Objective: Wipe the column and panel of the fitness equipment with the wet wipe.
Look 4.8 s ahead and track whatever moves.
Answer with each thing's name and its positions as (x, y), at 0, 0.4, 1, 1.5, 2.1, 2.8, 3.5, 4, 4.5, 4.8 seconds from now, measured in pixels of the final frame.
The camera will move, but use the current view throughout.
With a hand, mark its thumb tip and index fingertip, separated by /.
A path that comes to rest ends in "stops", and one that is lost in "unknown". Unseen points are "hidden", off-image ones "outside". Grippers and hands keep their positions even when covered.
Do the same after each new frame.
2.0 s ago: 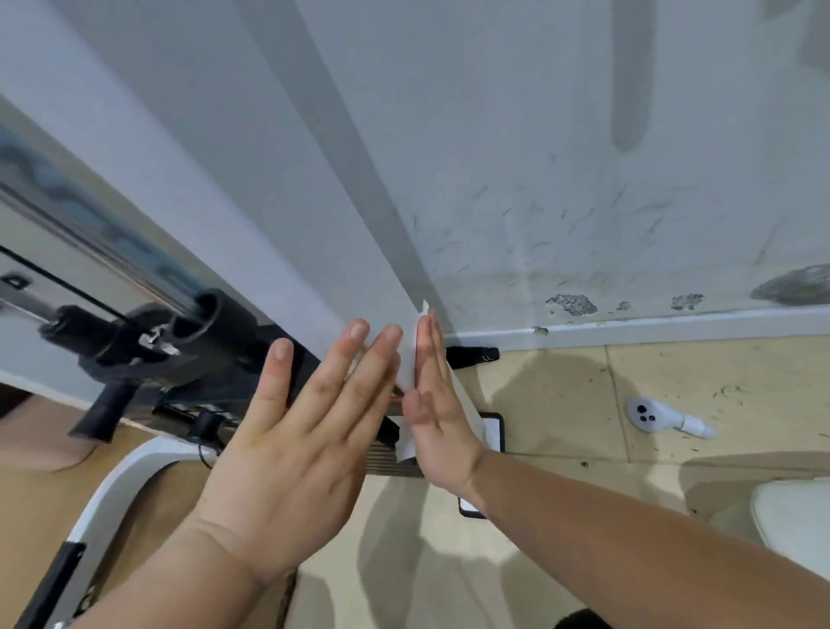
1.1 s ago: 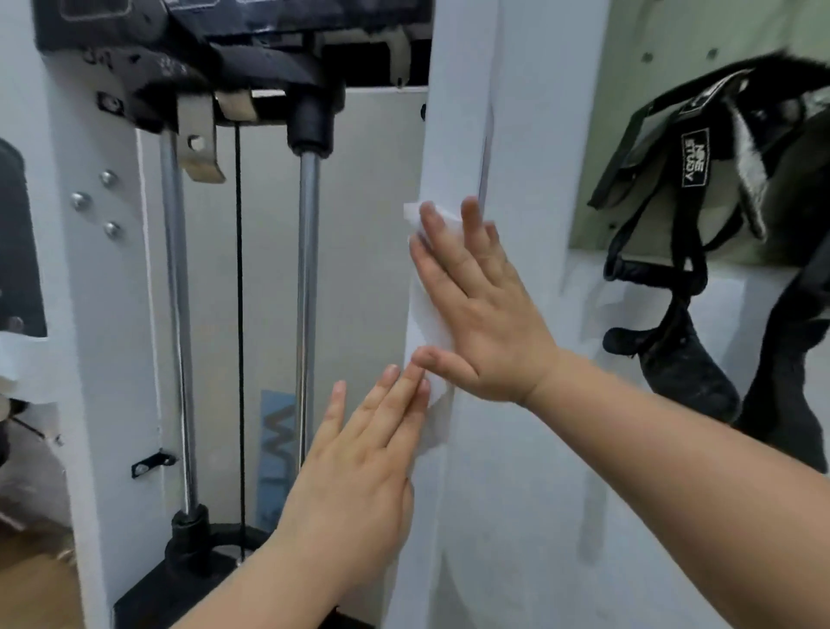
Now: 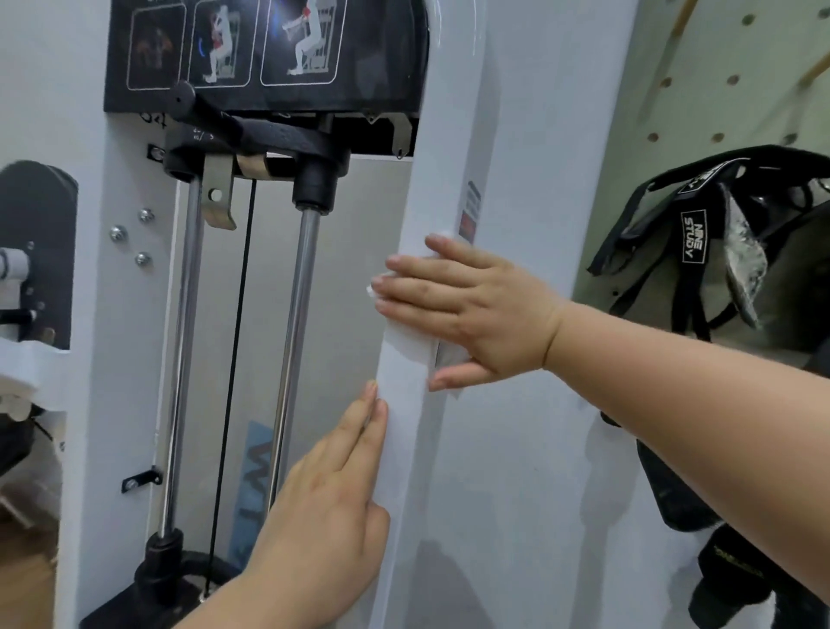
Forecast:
white wet wipe: (418, 311) (425, 216) (428, 220) (402, 399) (377, 510) outside outside outside outside outside
left hand: (370, 507)/(382, 410) (374, 497)/(389, 388) (382, 537)/(353, 432) (336, 581)/(357, 483) outside outside outside outside outside outside
right hand: (418, 366)/(382, 283) (401, 258)/(405, 162) (396, 254)/(415, 147) (372, 466)/(392, 362) (353, 576)/(366, 470) outside outside outside outside outside

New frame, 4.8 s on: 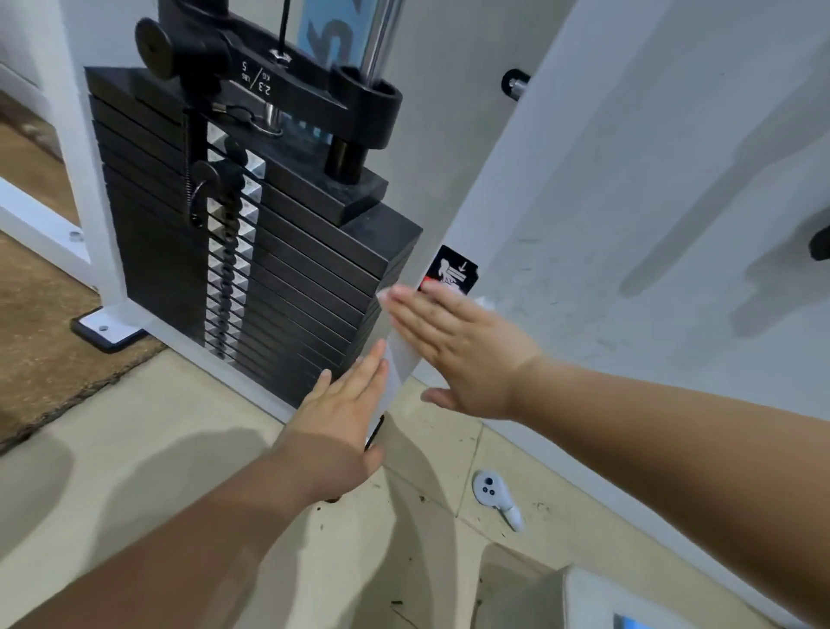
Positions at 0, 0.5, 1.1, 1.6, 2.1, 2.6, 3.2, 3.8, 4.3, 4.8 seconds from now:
white wet wipe: (425, 324) (411, 344) (366, 422) (354, 461) (355, 435) (402, 362) (471, 265) (520, 180) outside hidden
left hand: (390, 433)/(383, 350) (366, 480)/(359, 398) (312, 475)/(318, 413) (278, 464)/(313, 412) (275, 468)/(313, 417) (358, 436)/(358, 375) (416, 389)/(409, 300) (480, 308)/(472, 197) outside unknown
right hand: (412, 386)/(388, 300) (392, 399)/(386, 321) (357, 457)/(335, 406) (353, 481)/(321, 454) (370, 452)/(334, 423) (411, 389)/(374, 338) (447, 323)/(435, 223) (498, 235)/(493, 109) outside unknown

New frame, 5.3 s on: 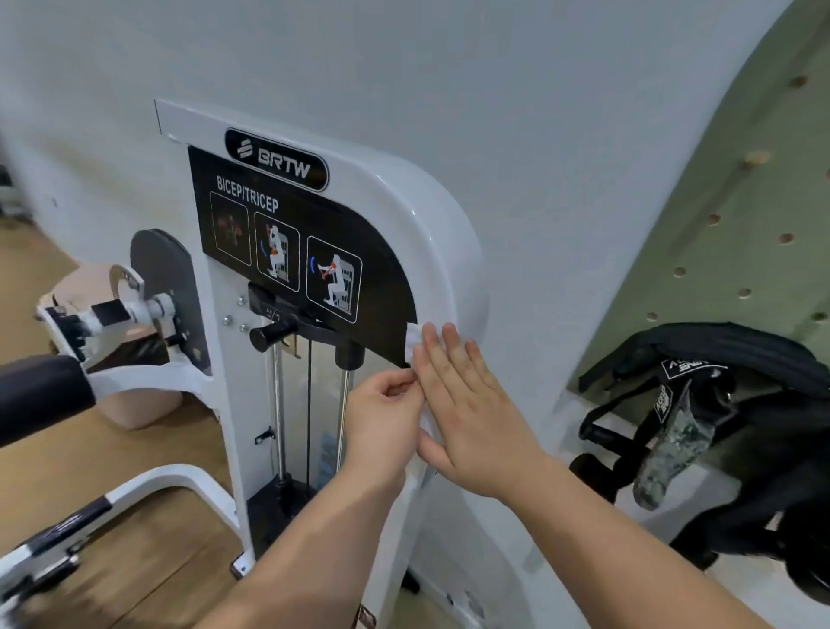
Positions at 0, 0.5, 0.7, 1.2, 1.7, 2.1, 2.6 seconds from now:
white wet wipe: (425, 383) (331, 391) (248, 384) (204, 357) (189, 268) (194, 227) (188, 186)
left hand: (425, 376)/(428, 371) (318, 354)/(314, 366) (261, 343)/(254, 353) (212, 327)/(208, 326) (181, 250)/(169, 246) (195, 238)/(200, 229) (213, 198)/(179, 161)
right hand: (414, 410)/(427, 338) (341, 387)/(370, 330) (284, 368)/(309, 335) (238, 335)/(229, 327) (204, 241)/(193, 243) (222, 244)/(218, 214) (200, 195)/(203, 175)

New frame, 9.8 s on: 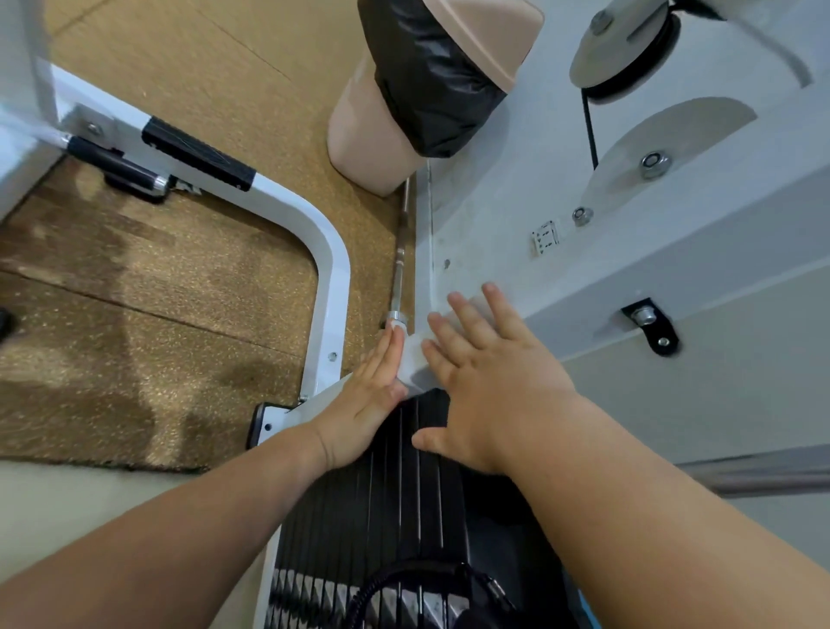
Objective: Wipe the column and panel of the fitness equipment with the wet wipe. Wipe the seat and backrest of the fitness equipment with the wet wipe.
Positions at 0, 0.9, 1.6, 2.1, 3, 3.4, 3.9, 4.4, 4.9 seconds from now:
white wet wipe: (405, 361) (303, 416) (299, 406) (356, 371) (645, 244) (666, 145) hidden hidden hidden
left hand: (412, 381)/(406, 327) (319, 406)/(300, 390) (314, 402)/(309, 381) (366, 377)/(365, 339) (630, 291)/(683, 167) (711, 155)/(644, 93) unknown
right hand: (408, 425)/(421, 323) (369, 442)/(364, 368) (370, 442)/(365, 367) (388, 407)/(386, 335) (720, 222)/outside (762, 230)/(786, 143) unknown

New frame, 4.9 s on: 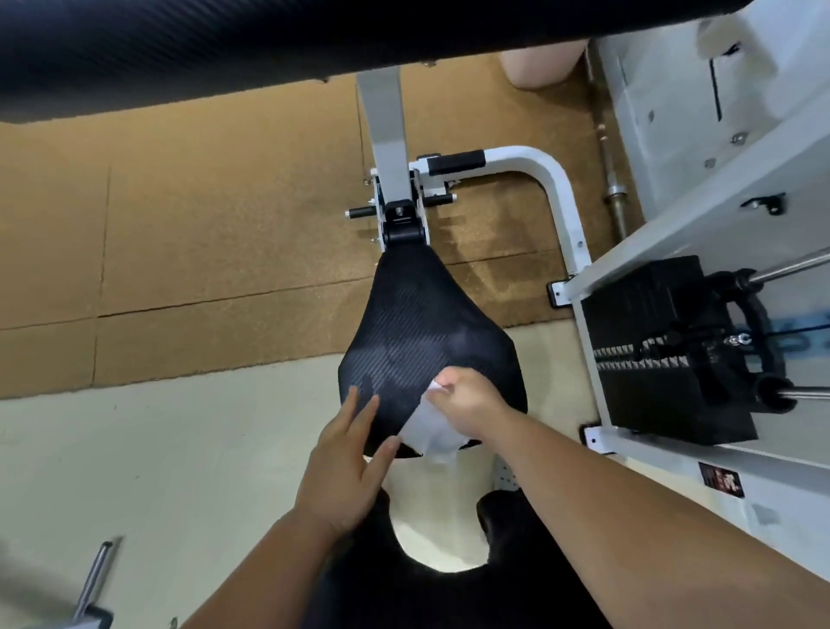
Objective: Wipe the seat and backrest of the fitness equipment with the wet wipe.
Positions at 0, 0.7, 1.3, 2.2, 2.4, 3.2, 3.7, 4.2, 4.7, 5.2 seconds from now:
white wet wipe: (434, 425) (409, 393) (459, 333) (427, 307) (433, 431) (417, 405) (403, 276) (400, 285) (396, 342) (497, 366)
left hand: (395, 436)/(376, 391) (357, 362)/(357, 347) (334, 337)/(341, 343) (333, 339)/(339, 348) (331, 340)/(340, 349) (328, 340)/(341, 349) (329, 340)/(341, 346) (321, 340)/(341, 342) (296, 375)/(322, 366) (397, 359)/(392, 340)
right hand: (432, 392)/(442, 403) (456, 383)/(465, 383) (411, 356)/(444, 314) (386, 342)/(403, 294) (401, 487)/(404, 426) (396, 470)/(387, 405) (359, 319)/(382, 266) (353, 328)/(379, 271) (362, 394)/(373, 334) (449, 397)/(488, 351)

